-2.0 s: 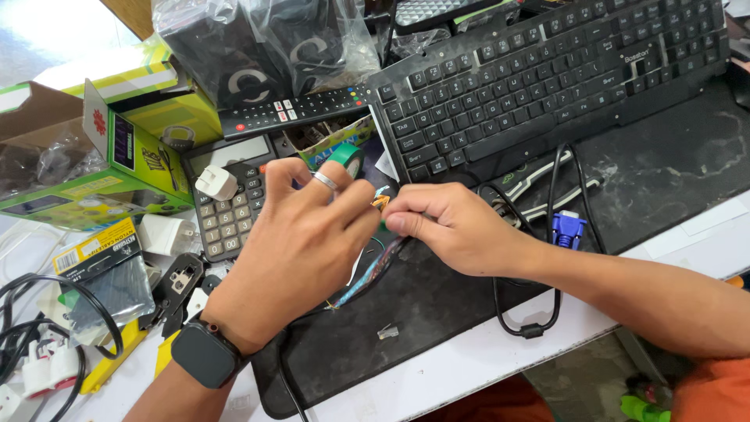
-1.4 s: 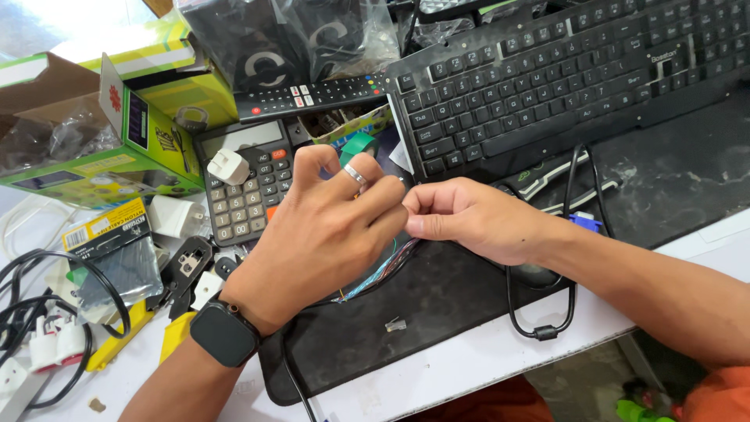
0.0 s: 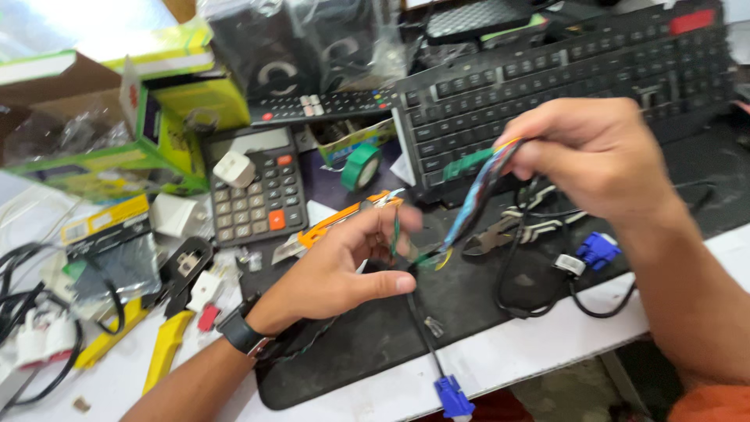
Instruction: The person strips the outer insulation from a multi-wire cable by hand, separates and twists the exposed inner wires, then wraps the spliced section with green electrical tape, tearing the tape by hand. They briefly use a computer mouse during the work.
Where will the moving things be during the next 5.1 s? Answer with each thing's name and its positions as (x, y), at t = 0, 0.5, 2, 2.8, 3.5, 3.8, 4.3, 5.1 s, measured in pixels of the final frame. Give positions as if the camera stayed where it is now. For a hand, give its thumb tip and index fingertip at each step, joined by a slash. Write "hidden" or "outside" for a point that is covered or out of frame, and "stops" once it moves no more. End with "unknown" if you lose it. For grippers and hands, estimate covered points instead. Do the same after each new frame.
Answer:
black VGA cable with blue plugs and exposed wires: (475, 202) (459, 255) (448, 182) (449, 184) (442, 190) (438, 196) (426, 196) (432, 204)
left hand: (409, 283)/(420, 225) (409, 286)/(414, 288) (393, 186)/(393, 175) (414, 194)/(409, 192) (408, 188)/(414, 187) (420, 197)/(420, 193) (418, 191)/(419, 191) (433, 215)/(426, 202)
right hand: (521, 153)/(506, 143) (512, 209)/(498, 208) (509, 181)/(495, 189) (517, 186)/(483, 173) (505, 198)/(484, 193) (481, 202)/(455, 180) (452, 208)/(437, 186) (458, 205)/(440, 191)

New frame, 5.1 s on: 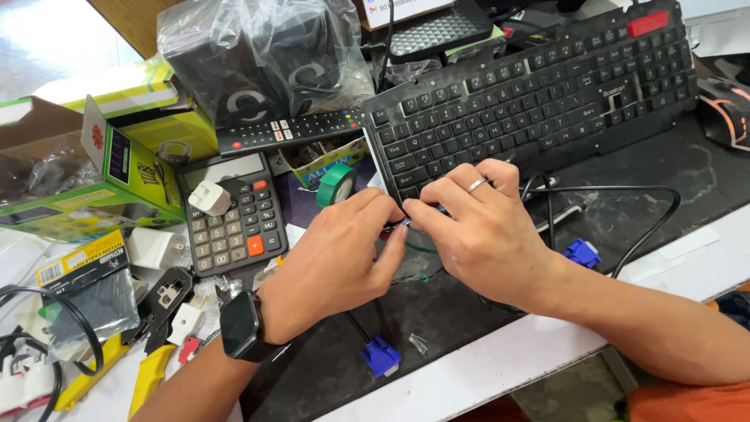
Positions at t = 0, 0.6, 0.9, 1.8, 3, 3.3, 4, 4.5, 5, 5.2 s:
black VGA cable with blue plugs and exposed wires: (404, 222) (408, 221) (417, 199) (395, 211) (415, 238) (411, 233) (414, 236) (409, 236) (412, 240) (405, 248)
left hand: (405, 233)/(398, 220) (405, 226)/(398, 223) (386, 214)/(374, 210) (345, 218)/(344, 217) (399, 234)/(395, 232) (415, 249)/(416, 232) (412, 248)/(416, 237) (407, 247)/(404, 234) (404, 251)/(404, 243) (391, 250)/(394, 245)
right hand: (431, 221)/(412, 209) (409, 222)/(417, 222) (445, 167)/(444, 150) (445, 225)/(448, 214) (435, 243)/(441, 238) (442, 234)/(453, 236) (432, 242)/(443, 238) (426, 247)/(431, 239) (425, 252)/(431, 245) (420, 261)/(423, 253)

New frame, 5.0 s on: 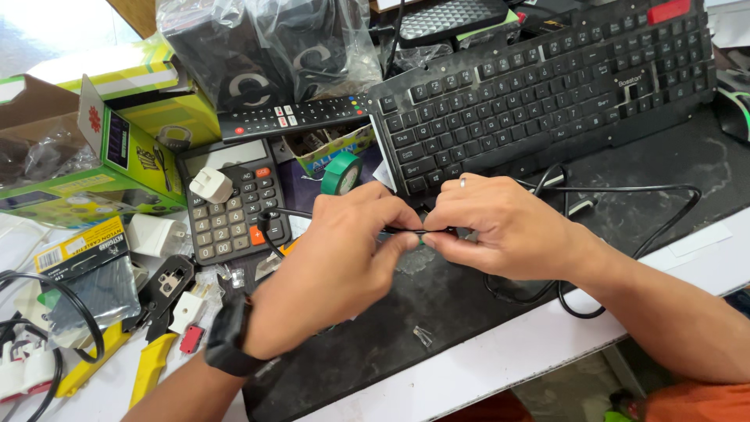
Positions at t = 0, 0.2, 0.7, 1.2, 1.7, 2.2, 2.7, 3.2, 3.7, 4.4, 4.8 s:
black VGA cable with blue plugs and exposed wires: (420, 232) (412, 240) (410, 245) (419, 245) (416, 250) (410, 246) (406, 243) (405, 248) (408, 250) (407, 254) (401, 250)
left hand: (411, 243)/(411, 235) (398, 242)/(401, 237) (383, 260)/(383, 249) (406, 251)/(397, 248) (396, 253)/(394, 250) (405, 257)/(403, 247) (397, 251)/(393, 245) (394, 250)/(392, 252) (400, 259)/(397, 249) (398, 258)/(394, 255) (401, 262)/(398, 244)
right hand: (432, 244)/(438, 237) (427, 254)/(430, 245) (420, 257)/(432, 250) (428, 258)/(439, 251) (431, 262)/(441, 253) (424, 255)/(437, 245) (417, 254)/(416, 234) (417, 261)/(417, 246) (421, 260)/(421, 252) (417, 264)/(428, 256) (416, 258)/(430, 253)

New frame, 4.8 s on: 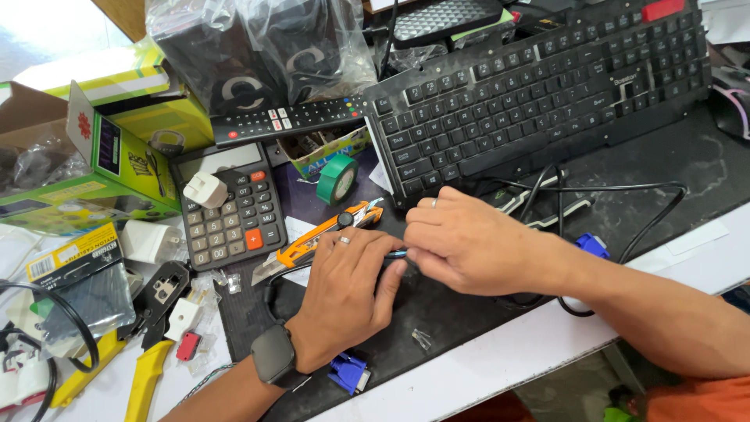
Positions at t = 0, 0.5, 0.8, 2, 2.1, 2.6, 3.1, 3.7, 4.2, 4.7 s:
left hand: (398, 265)/(395, 247) (395, 257)/(391, 253) (396, 256)/(390, 259) (394, 248)/(395, 244) (392, 250)/(393, 246) (384, 261)/(392, 249) (380, 273)/(383, 260) (391, 261)/(390, 241) (378, 272)/(393, 255) (388, 263)/(389, 249)
right hand: (414, 261)/(427, 256) (427, 260)/(420, 239) (421, 260)/(422, 256) (421, 254)/(417, 243) (421, 251)/(415, 242) (421, 242)/(418, 233) (441, 233)/(410, 233) (414, 256)/(416, 250) (417, 265)/(423, 259) (419, 255)/(413, 235)

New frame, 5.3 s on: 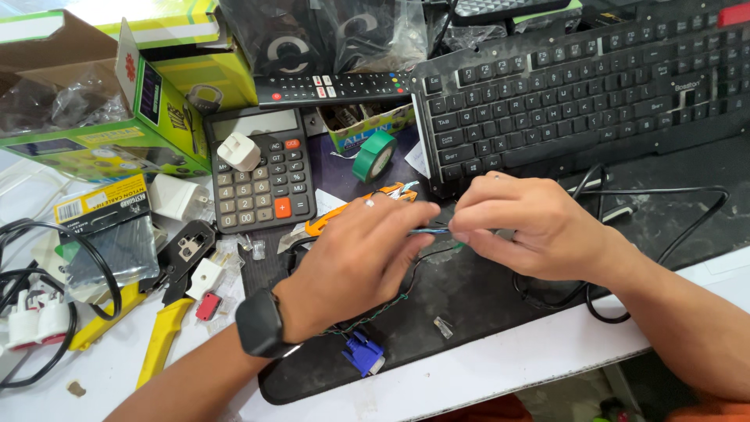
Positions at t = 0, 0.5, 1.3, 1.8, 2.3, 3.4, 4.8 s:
left hand: (426, 242)/(430, 211) (414, 242)/(422, 232) (418, 252)/(421, 240) (406, 254)/(409, 251) (408, 246)/(418, 235) (404, 236)/(401, 229) (412, 230)/(418, 212)
right hand: (466, 237)/(455, 228) (464, 257)/(463, 249) (455, 248)/(444, 234) (440, 257)/(440, 246) (432, 245)/(444, 243) (449, 232)/(446, 229) (446, 240)/(461, 234)

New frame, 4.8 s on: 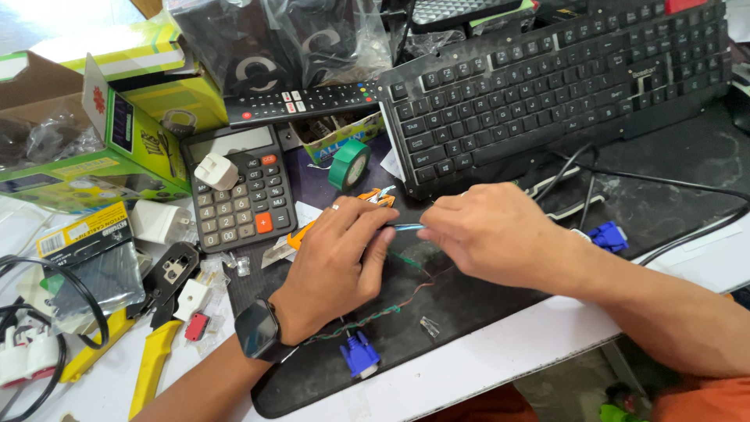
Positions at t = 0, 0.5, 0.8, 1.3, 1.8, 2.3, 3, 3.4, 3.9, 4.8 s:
black VGA cable with blue plugs and exposed wires: (408, 226) (409, 230) (411, 239) (409, 241) (415, 243) (411, 240) (411, 246) (419, 241) (420, 248) (426, 253)
left hand: (390, 234)/(393, 216) (390, 238)/(389, 225) (396, 253)/(398, 236) (396, 247)/(395, 240) (401, 252)/(395, 238) (400, 254)/(393, 242) (403, 244)/(396, 241) (409, 248)/(395, 244) (410, 256)/(405, 249) (416, 261)/(405, 259)
right hand: (425, 240)/(439, 234) (424, 243)/(430, 232) (425, 255)/(420, 240) (425, 254)/(429, 242) (431, 254)/(438, 244) (426, 252)/(428, 240) (421, 257)/(437, 248) (417, 258)/(427, 237) (436, 261)/(433, 246) (435, 270)/(442, 252)

